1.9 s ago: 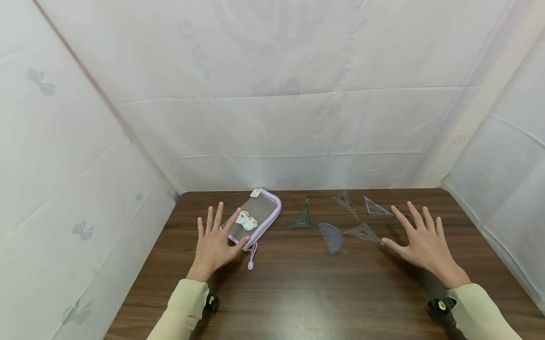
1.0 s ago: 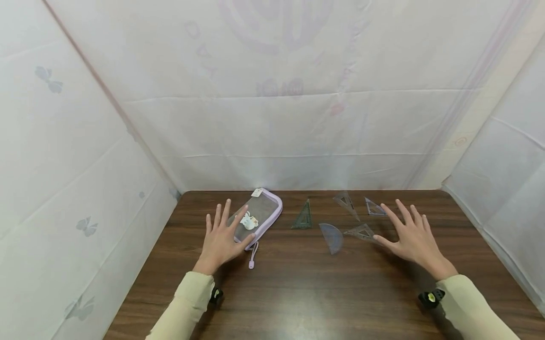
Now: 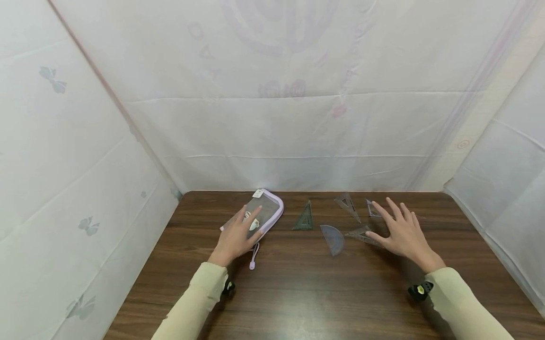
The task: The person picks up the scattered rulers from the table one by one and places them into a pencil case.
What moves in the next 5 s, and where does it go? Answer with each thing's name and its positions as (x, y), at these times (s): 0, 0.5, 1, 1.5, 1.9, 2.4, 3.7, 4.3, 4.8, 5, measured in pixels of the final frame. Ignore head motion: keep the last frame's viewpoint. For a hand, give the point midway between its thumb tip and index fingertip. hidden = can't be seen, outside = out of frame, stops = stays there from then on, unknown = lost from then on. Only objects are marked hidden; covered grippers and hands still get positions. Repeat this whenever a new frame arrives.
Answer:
left hand: (254, 220) (258, 218) (258, 219) (258, 219) (252, 216) (249, 216) (246, 216) stops
right hand: (365, 219) (358, 215) (353, 214) (352, 215) (349, 213) (342, 213) (324, 225) (324, 230) stops

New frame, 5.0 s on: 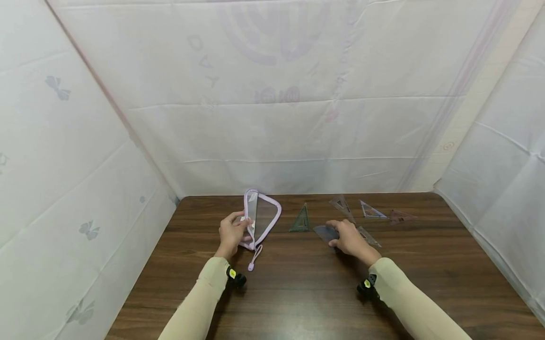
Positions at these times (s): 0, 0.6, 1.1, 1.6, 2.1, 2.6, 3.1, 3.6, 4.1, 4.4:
translucent blue protractor: (327, 233) (326, 233) (329, 234) (334, 234) (338, 228) (335, 216) (328, 210) (318, 206) (303, 205) (296, 204)
right hand: (321, 234) (321, 234) (323, 232) (331, 229) (337, 222) (335, 211) (328, 206) (318, 201) (302, 200) (294, 200)

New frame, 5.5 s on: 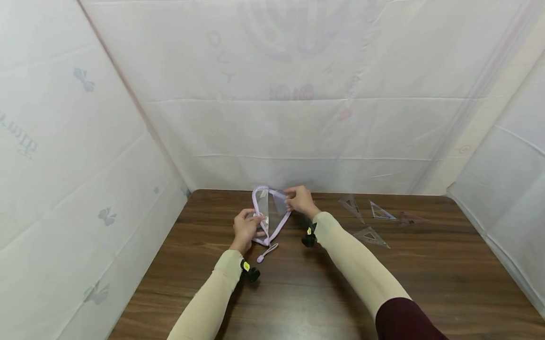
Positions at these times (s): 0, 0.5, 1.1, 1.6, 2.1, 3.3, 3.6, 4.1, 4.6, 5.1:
translucent blue protractor: (281, 203) (275, 206) (274, 207) (273, 206) (273, 208) stops
right hand: (278, 198) (271, 202) (269, 206) (268, 205) (270, 200) (283, 190) (286, 191) (292, 193) (298, 197) (300, 204)

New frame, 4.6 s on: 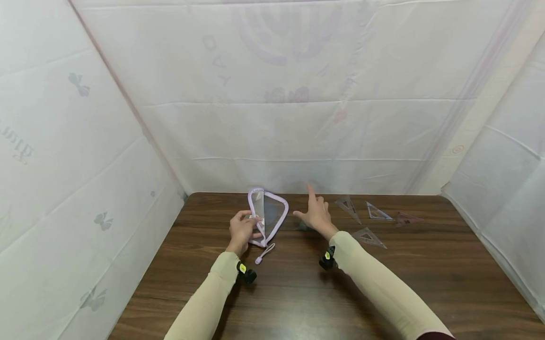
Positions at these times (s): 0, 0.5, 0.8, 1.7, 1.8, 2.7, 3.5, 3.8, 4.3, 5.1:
green triangle ruler: (302, 226) (302, 226) (302, 226) (316, 218) (318, 219) (321, 219) (325, 217) (329, 212) (337, 211) (336, 207)
right hand: (295, 199) (297, 206) (297, 209) (300, 213) (301, 214) (306, 220) (314, 217) (316, 211) (323, 211) (327, 208)

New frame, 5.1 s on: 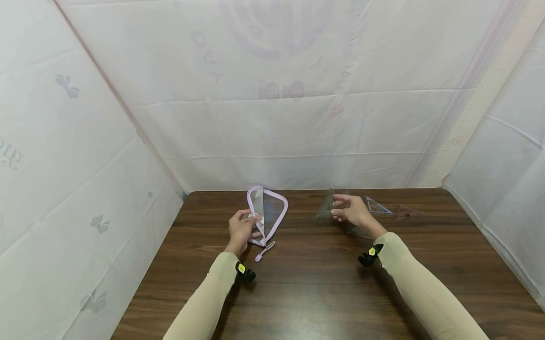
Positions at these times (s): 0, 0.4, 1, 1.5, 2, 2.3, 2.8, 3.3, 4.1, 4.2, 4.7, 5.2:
green triangle ruler: (325, 208) (320, 206) (313, 203) (307, 201) (298, 200) (293, 201) (286, 202) (281, 203) (273, 207) (272, 207) (270, 209) (268, 210)
right hand: (326, 204) (321, 201) (312, 198) (306, 197) (297, 198) (291, 198) (283, 199) (280, 199) (271, 201) (271, 202) (267, 205) (264, 209)

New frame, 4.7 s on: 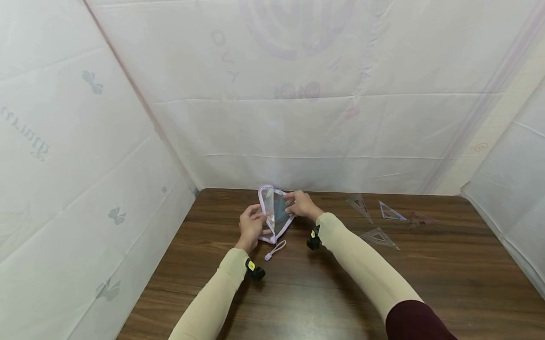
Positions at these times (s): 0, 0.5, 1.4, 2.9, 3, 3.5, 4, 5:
right hand: (277, 205) (274, 208) (272, 211) (273, 207) (273, 207) (275, 205) (282, 200) (301, 195)

